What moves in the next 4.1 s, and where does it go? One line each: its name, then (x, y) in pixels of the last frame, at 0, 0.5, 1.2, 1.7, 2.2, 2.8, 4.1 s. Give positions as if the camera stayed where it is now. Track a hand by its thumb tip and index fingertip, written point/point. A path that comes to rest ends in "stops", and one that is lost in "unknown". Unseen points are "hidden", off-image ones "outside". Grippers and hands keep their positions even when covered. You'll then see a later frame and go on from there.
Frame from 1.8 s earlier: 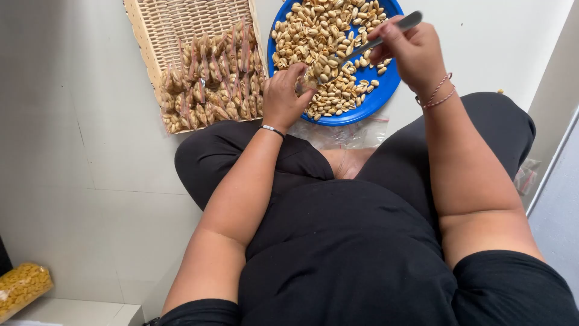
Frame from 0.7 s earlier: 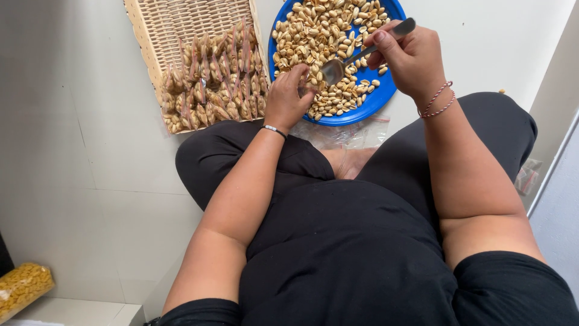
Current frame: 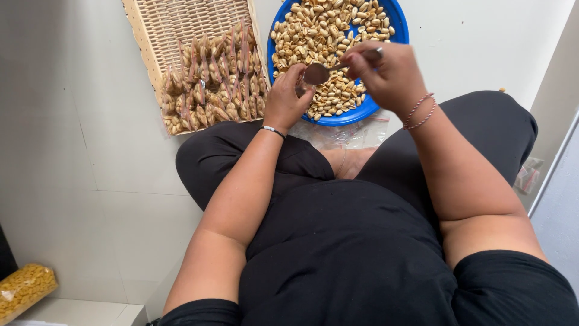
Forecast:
metal spoon: (342, 65) (403, 32) (394, 57) stops
small clear plastic bag: (305, 85) (298, 79) (307, 91) (308, 95) (309, 97) (313, 104) (320, 82)
left hand: (310, 91)/(306, 71) (300, 88)/(296, 63) (305, 80)/(314, 73) (306, 90)/(305, 56) (307, 85)/(307, 67) (313, 94)/(314, 92) (317, 98)/(320, 83)
right hand: (349, 56)/(346, 60) (428, 7)/(413, 19) (413, 43)/(414, 61) (391, 53)/(397, 61) (322, 89)/(324, 80) (321, 97)/(324, 94) (330, 77)/(333, 77)

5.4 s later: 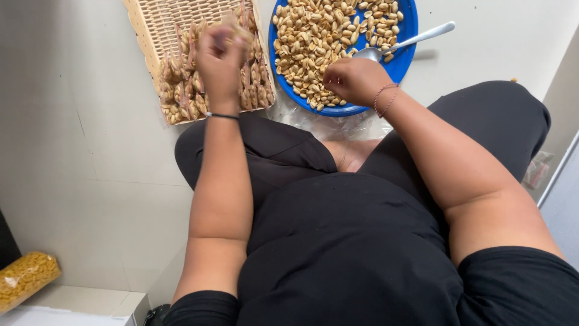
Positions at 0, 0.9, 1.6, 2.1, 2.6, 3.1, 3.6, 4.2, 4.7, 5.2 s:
small clear plastic bag: hidden hidden hidden hidden hidden hidden (359, 112) (333, 98) stops
left hand: (239, 39)/(232, 32) (163, 38)/(155, 24) (170, 35)/(172, 27) (165, 31)/(169, 29) (179, 29)/(181, 24) (206, 34)/(211, 32) (219, 34)/(219, 28) (325, 96)/(327, 90) (337, 93)/(334, 92) (325, 100)/(326, 104)
right hand: (332, 82)/(331, 83) (331, 108)/(331, 108) (340, 103)/(341, 104) (430, 267)/(435, 277) (398, 178)/(411, 176) (384, 106)/(405, 99) (376, 118)/(381, 114) (345, 94)/(342, 97) (342, 95)/(349, 96) (342, 88)/(347, 90)

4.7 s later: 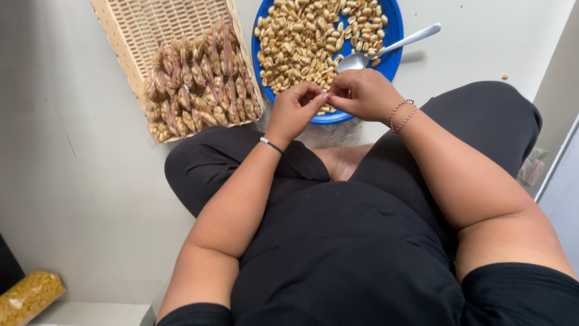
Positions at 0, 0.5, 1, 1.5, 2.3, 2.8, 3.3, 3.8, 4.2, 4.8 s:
metal spoon: (388, 49) (388, 49) (388, 49) (388, 49) (388, 49) (385, 39) (378, 23) (334, 13) (332, 29) (331, 67)
small clear plastic bag: (326, 105) (325, 104) (324, 95) (318, 96) (302, 89) (287, 80) (280, 81) (292, 81) (284, 78) (291, 82)
left hand: (326, 99)/(323, 97) (315, 105)/(316, 109) (336, 109)/(329, 65) (320, 94)/(321, 60) (318, 92)/(309, 78) (312, 86)/(292, 65) (312, 84)/(287, 68) (321, 88)/(299, 72) (312, 81)/(289, 64) (317, 85)/(294, 68)
right hand: (332, 100)/(338, 100) (331, 93)/(336, 95) (335, 87)/(328, 87) (324, 96)/(324, 92) (419, 13)/(435, 7) (424, 9)/(420, 6) (381, 38)/(382, 24) (346, 32)/(335, 25) (342, 41)/(336, 37) (331, 78)/(313, 76)

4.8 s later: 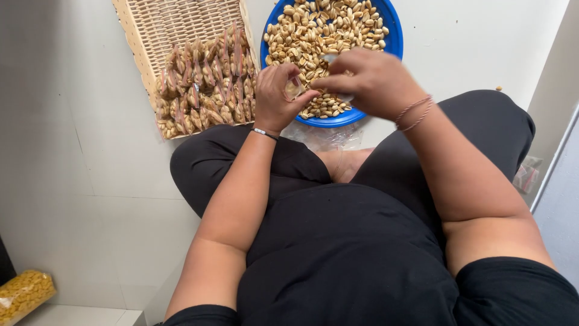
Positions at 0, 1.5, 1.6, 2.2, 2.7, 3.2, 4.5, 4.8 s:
metal spoon: (337, 72) (411, 13) (406, 16) (379, 34) (370, 38) (352, 51) (348, 62) (329, 77)
small clear plastic bag: (295, 88) (300, 82) (301, 82) (298, 82) (295, 81) (301, 84) (307, 84) (307, 85)
left hand: (320, 92)/(299, 75) (309, 93)/(303, 64) (310, 93)/(304, 67) (307, 89)/(300, 65) (301, 85)/(295, 63) (306, 90)/(302, 67) (316, 91)/(305, 68) (318, 92)/(310, 67)
right hand: (334, 84)/(317, 82) outside/(425, 1) outside/(420, 5) (402, 11)/(387, 27) (398, 10)/(381, 27) (363, 30)/(357, 41) (352, 49)/(353, 52) (332, 72)/(336, 73)

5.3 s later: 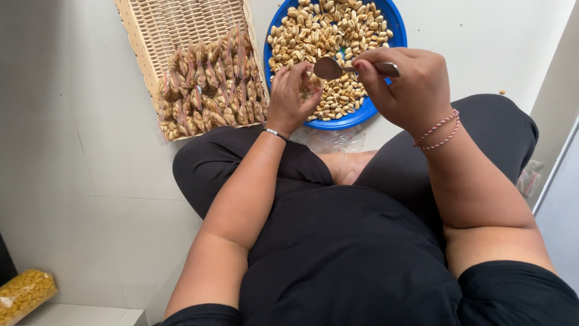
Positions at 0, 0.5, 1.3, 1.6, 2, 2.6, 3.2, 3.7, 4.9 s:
metal spoon: (353, 69) (350, 67) (377, 49) (385, 41) (375, 44) (370, 51) (365, 54) (350, 66) (344, 70)
left hand: (318, 89)/(311, 66) (313, 90)/(310, 64) (308, 96)/(308, 68) (309, 93)/(309, 67) (308, 93)/(309, 66) (311, 95)/(313, 68) stops
right hand: (358, 61)/(362, 63) (354, 59)/(359, 62) (393, 28)/(381, 42) (410, 17)/(396, 30) (399, 17)/(385, 30) (381, 27)/(379, 40) (375, 34)/(371, 45) (356, 51)/(357, 52) (353, 67)/(352, 62)

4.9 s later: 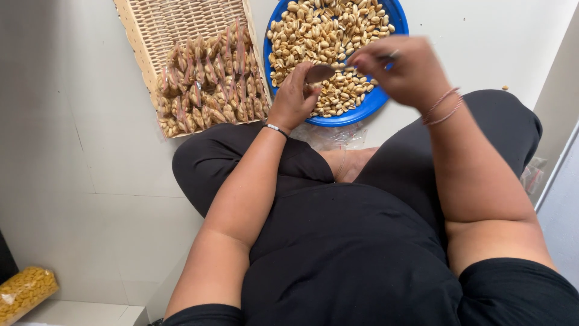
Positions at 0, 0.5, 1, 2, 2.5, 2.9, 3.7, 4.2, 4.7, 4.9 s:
metal spoon: (346, 67) (399, 46) (390, 54) (395, 50) stops
small clear plastic bag: (309, 89) (307, 91) (307, 91) (319, 96) (320, 98) (318, 97) (320, 102) (321, 101) stops
left hand: (314, 91)/(311, 64) (306, 87)/(305, 63) (307, 84)/(309, 69) (318, 88)/(320, 85) (316, 96)/(317, 92) stops
right hand: (355, 63)/(354, 59) (420, 25)/(414, 39) (413, 30)/(407, 59) (333, 88)/(333, 83) (330, 90)/(330, 88) (327, 90)/(329, 87) (326, 92)/(332, 94) (330, 92)/(331, 93) stops

